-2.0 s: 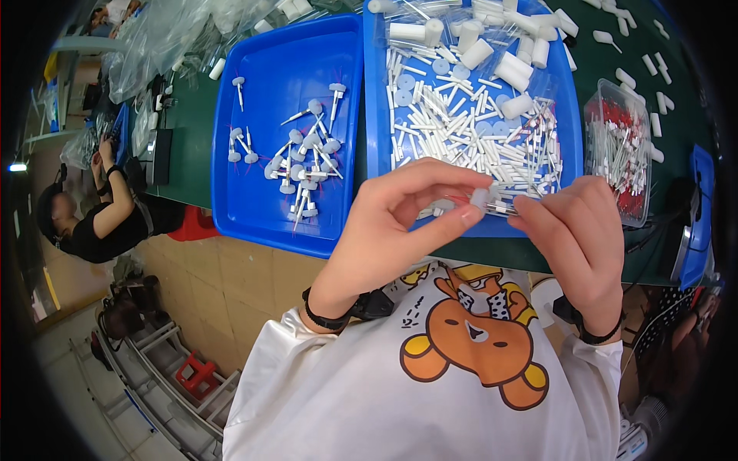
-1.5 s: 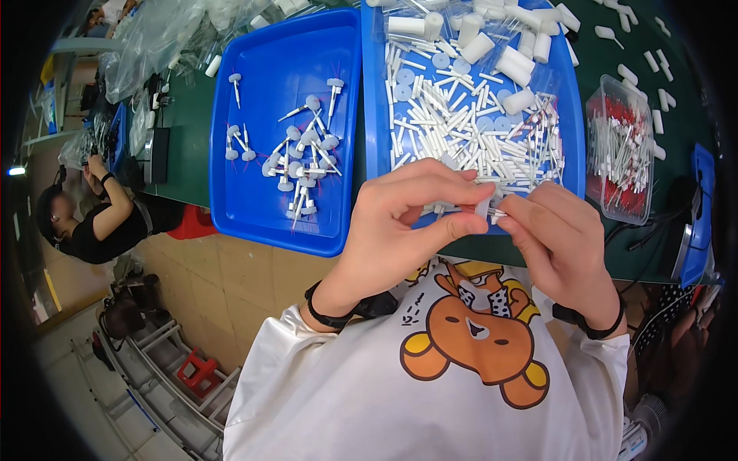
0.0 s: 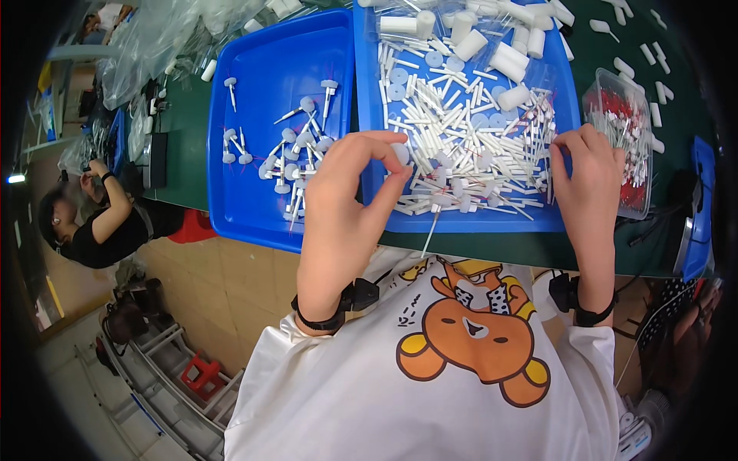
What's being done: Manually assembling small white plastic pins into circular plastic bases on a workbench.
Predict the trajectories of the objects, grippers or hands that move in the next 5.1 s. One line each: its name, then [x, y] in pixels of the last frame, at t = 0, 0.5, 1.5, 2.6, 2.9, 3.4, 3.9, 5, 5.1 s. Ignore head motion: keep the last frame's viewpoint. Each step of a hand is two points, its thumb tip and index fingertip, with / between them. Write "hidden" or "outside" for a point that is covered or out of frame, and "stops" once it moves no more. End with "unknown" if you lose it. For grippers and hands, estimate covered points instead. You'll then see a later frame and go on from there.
round white plastic base: [399, 153] [417, 154] [474, 201] [480, 214] [478, 213] [476, 218] hidden hidden hidden
white pin with red wires: hidden hidden [552, 226] [501, 215] [497, 215] [490, 210] hidden hidden hidden
left hand: [398, 175]/[390, 166] [422, 173]/[419, 144] [468, 227]/[469, 175] [475, 241]/[482, 191] [475, 242]/[482, 191] [469, 232]/[472, 201] [395, 191]/[395, 177] [408, 199]/[406, 187] [407, 200]/[402, 188]
right hand: [555, 152]/[562, 146] [565, 145]/[568, 139] [558, 228]/[566, 217] [520, 225]/[519, 209] [508, 227]/[511, 203] [494, 216]/[487, 209] [516, 187]/[521, 174] [554, 183]/[551, 169] [563, 180]/[559, 165]

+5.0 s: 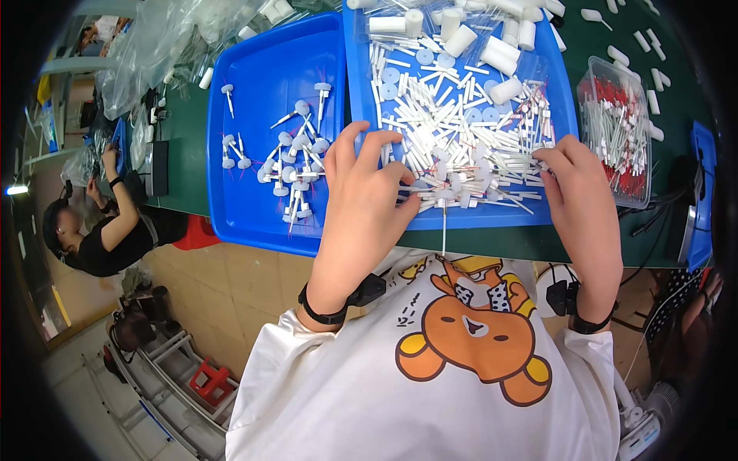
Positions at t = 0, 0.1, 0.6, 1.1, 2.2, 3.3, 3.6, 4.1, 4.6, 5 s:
round white plastic base: hidden [414, 189] [409, 187] [410, 177] [464, 190] [467, 237] [452, 205] hidden hidden hidden
white pin with red wires: [542, 166] [550, 162] [570, 152] [567, 220] [544, 244] [504, 232] [469, 204] hidden hidden hidden
round white plastic base: [389, 91] [389, 91] [389, 91] [389, 91] [389, 91] [389, 91] [389, 91] [389, 91] [393, 103] [395, 108]
left hand: [405, 198]/[402, 185] [403, 198]/[398, 186] [402, 194]/[402, 183] [396, 181]/[401, 171] [444, 204]/[463, 158] [462, 261]/[463, 228] [445, 221]/[451, 188] [390, 126]/[390, 99] [392, 116]/[380, 101] [398, 120]/[386, 103]
right hand: [552, 175]/[548, 161] [560, 171]/[555, 156] [571, 161]/[574, 148] [550, 213]/[560, 200] [510, 243]/[532, 223] [480, 243]/[474, 230] [486, 208]/[485, 196] [603, 161]/[602, 152] [565, 171]/[571, 163] [546, 156]/[551, 147]

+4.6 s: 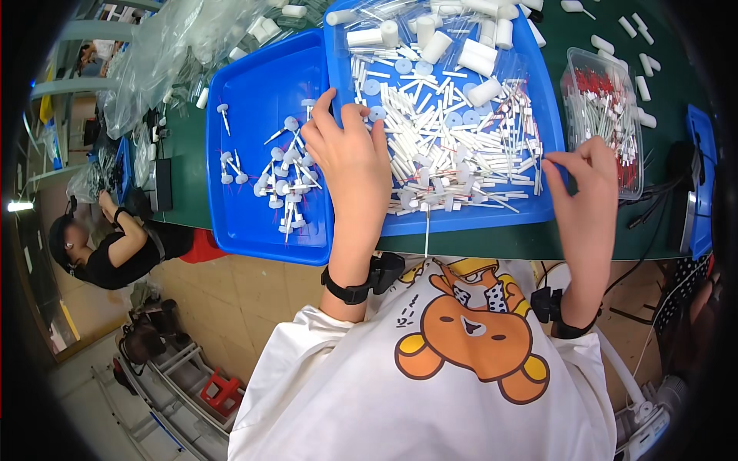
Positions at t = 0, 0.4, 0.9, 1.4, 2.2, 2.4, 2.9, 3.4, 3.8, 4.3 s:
round white plastic base: [377, 113] [378, 118] [402, 150] [434, 181] [437, 181] [439, 185] [449, 198] stops
white pin with red wires: hidden [531, 143] [530, 154] [499, 188] [459, 188] [456, 194] [468, 201] stops
left hand: [378, 126]/[365, 112] [384, 129]/[371, 114] [395, 161]/[405, 124] [423, 185]/[443, 154] [428, 184]/[446, 157] [428, 187]/[446, 160] [440, 202]/[456, 172] [441, 202]/[457, 173] [440, 195]/[457, 171] [439, 197]/[462, 175]
right hand: [552, 167]/[558, 159] [533, 154]/[537, 145] [533, 167]/[531, 148] [500, 200]/[500, 175] [486, 223]/[465, 193] [485, 226]/[464, 198] [503, 224]/[480, 199] stops

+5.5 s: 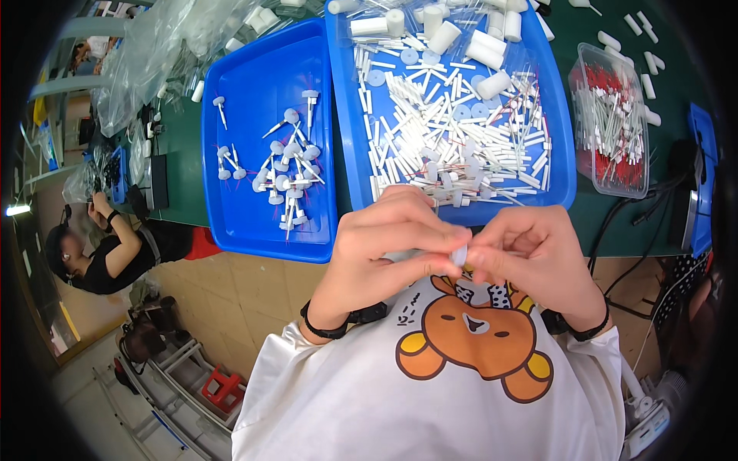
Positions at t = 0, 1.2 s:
round white plastic base: [459, 255] [593, 160]
white pin with red wires: [469, 260] [576, 189]
left hand: [452, 271]/[458, 237] [464, 152]/[464, 135]
right hand: [473, 256]/[464, 254] [584, 178]/[584, 161]

